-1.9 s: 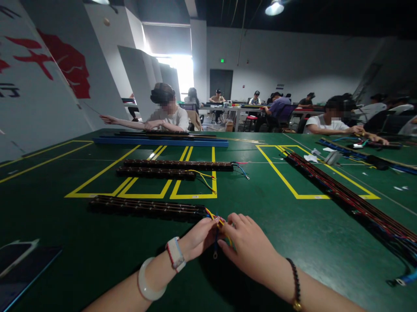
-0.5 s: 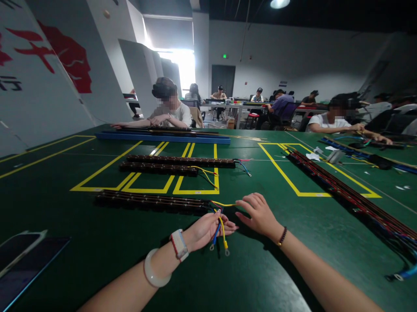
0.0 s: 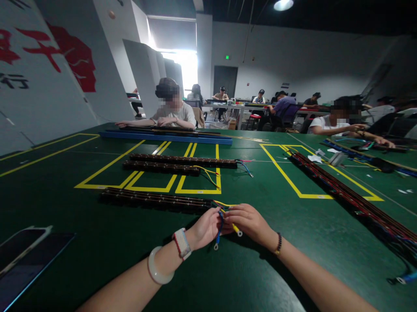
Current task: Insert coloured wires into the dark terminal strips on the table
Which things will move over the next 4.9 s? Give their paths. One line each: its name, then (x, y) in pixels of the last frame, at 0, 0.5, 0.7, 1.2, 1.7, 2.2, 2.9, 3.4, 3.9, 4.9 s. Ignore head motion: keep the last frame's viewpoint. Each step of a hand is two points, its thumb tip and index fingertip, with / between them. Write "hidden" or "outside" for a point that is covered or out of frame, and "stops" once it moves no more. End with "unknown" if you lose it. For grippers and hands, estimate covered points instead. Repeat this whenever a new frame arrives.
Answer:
yellow-green wire with ring terminal: (228, 220) (186, 200) (185, 203) (195, 201) (195, 201) (195, 201) (195, 199) (222, 205) (229, 213) (220, 208)
blue wire with ring terminal: (220, 227) (219, 230) (219, 232) (220, 227) (216, 229) (218, 219) (221, 227) (221, 227) (223, 219) (227, 226)
left hand: (224, 210)/(232, 216) (227, 219)/(232, 215) (224, 218)/(232, 212) (226, 217)/(233, 219) (226, 215)/(226, 228) (220, 224)/(210, 233) (209, 206)/(201, 215) (222, 206)/(221, 203) (228, 219)/(219, 224) (231, 211)/(232, 217)
right hand: (235, 223)/(226, 220) (191, 200)/(192, 200) (188, 202)/(189, 202) (224, 200)/(221, 194) (237, 207)/(239, 208) (237, 207)/(239, 208) (238, 208)/(239, 209) (238, 208)/(239, 210) (235, 212)/(236, 209) (232, 222)/(227, 220)

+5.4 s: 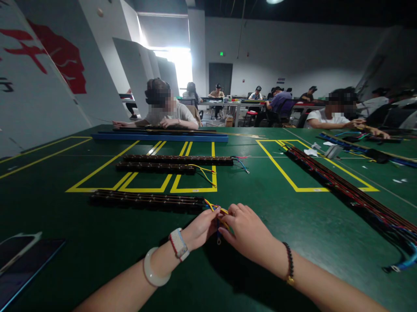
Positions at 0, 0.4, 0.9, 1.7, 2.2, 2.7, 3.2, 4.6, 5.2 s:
yellow wire with red tip: (220, 210) (218, 211) (222, 198) (222, 204) (222, 204) (222, 204) (217, 202) (226, 203) (228, 203)
yellow-green wire with ring terminal: (220, 214) (219, 216) (220, 221) (221, 224) (211, 195) (178, 200) (189, 196) (196, 197) (222, 203)
left hand: (224, 210)/(225, 212) (223, 208)/(227, 212) (220, 207)/(224, 217) (223, 209)/(228, 214) (221, 213)/(228, 216) (222, 213)/(228, 208) (222, 210)/(227, 216) (202, 198)/(194, 209) (218, 205)/(217, 203)
right hand: (222, 230)/(222, 220) (232, 229)/(230, 224) (239, 197)/(240, 199) (229, 223)/(220, 220) (212, 196)/(209, 194) (184, 198)/(185, 199) (232, 204)/(228, 200) stops

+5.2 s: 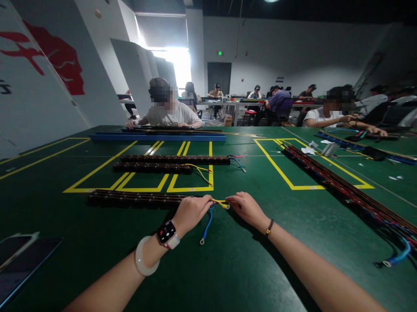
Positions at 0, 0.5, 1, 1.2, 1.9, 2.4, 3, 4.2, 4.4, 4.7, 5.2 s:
yellow wire with red tip: (221, 201) (219, 202) (219, 201) (217, 200) (206, 204) (216, 206) (219, 200) (226, 202) stops
yellow-green wire with ring terminal: (217, 202) (216, 207) (217, 202) (216, 202) (206, 206) (219, 219) (216, 222) (179, 187) (173, 198) (178, 197) (185, 197)
left hand: (212, 204)/(212, 201) (216, 214)/(209, 219) (218, 210)/(218, 212) (220, 208)/(222, 210) (219, 209)/(220, 212) (217, 206)/(221, 213) (215, 207)/(218, 215) (207, 200)/(222, 209) unknown
right hand: (229, 203)/(226, 202) (222, 214)/(226, 204) (228, 206)/(226, 205) (229, 206)/(226, 208) (217, 225)/(215, 218) (233, 212)/(228, 214) (232, 204)/(227, 202) (180, 188)/(182, 189) (174, 197)/(179, 197) (175, 196)/(179, 197) (213, 192)/(211, 187)

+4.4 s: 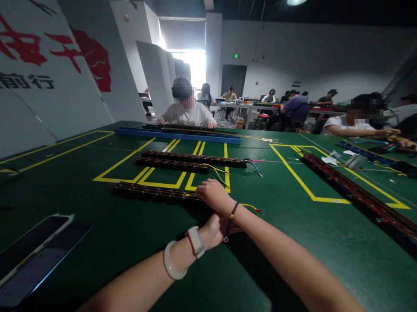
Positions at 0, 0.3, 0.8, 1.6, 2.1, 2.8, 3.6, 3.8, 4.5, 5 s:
yellow wire with red tip: (248, 206) (248, 206) (248, 206) (239, 205) (239, 205) (242, 206) (240, 207) (240, 206) (238, 206) (233, 207)
yellow-green wire with ring terminal: (194, 196) (198, 195) (206, 196) (206, 196) (202, 197) (233, 202) (234, 211) (235, 207) (232, 206) (227, 208)
blue wire with ring terminal: (229, 225) (230, 226) (231, 223) (227, 215) (228, 226) (228, 226) (231, 217) (233, 224) (237, 223) (234, 221)
right hand: (196, 195)/(199, 196) (196, 194)/(200, 196) (234, 194)/(232, 189) (249, 206)/(249, 206) (247, 207)/(248, 208) (248, 209)/(247, 209) (241, 218)/(244, 211) (246, 213)/(244, 211) (244, 217)/(240, 216) (236, 233)/(233, 222)

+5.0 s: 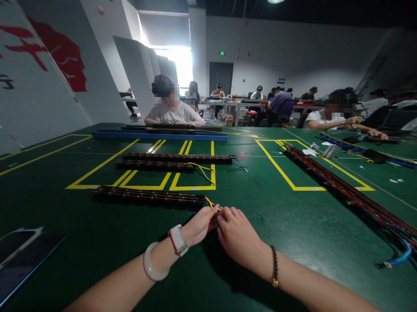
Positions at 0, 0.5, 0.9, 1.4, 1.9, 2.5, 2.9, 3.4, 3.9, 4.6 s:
yellow wire with red tip: (212, 204) (219, 210) (218, 201) (223, 196) (223, 200) stops
yellow-green wire with ring terminal: (210, 205) (221, 216) (220, 219) (217, 220) (219, 219) (206, 191) (176, 197) (188, 195) stops
blue wire with ring terminal: (216, 217) (218, 221) (214, 221) (212, 221) (214, 220) (213, 220) (211, 227) (213, 219) stops
left hand: (222, 206)/(222, 213) (223, 206)/(224, 213) (218, 203)/(223, 211) (218, 207)/(220, 213) (220, 207)/(226, 211) (217, 208)/(225, 212) (215, 207)/(220, 204) (220, 209)/(225, 212) (220, 209)/(217, 220) (215, 210)/(207, 219)
right hand: (218, 228)/(216, 218) (229, 229)/(220, 231) (231, 206)/(224, 205) (238, 195)/(237, 199) (233, 215)/(225, 212) (206, 193)/(203, 191) (177, 197)/(179, 198) (211, 194)/(208, 189) (233, 201)/(230, 200) (233, 201)/(231, 200)

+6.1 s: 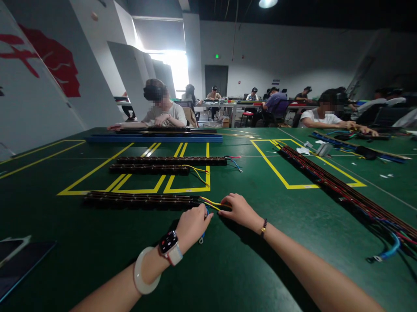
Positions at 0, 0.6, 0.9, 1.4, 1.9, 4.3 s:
yellow wire with red tip: (216, 204) (215, 201) (212, 203) (209, 209) (214, 203) (224, 201)
yellow-green wire with ring terminal: (213, 207) (214, 202) (210, 204) (211, 213) (215, 219) (174, 197)
blue wire with ring terminal: (206, 215) (210, 217) (210, 222) (208, 223) (206, 224) (203, 223)
left hand: (211, 214)/(206, 216) (215, 206)/(216, 209) (218, 205)/(221, 209) (215, 205)/(219, 211) (213, 203)/(216, 211) (211, 213)/(218, 206)
right hand: (220, 213)/(222, 206) (225, 209)/(222, 204) (224, 211)/(220, 211) (216, 216)/(219, 216) (230, 207)/(227, 209) (179, 196)/(176, 189)

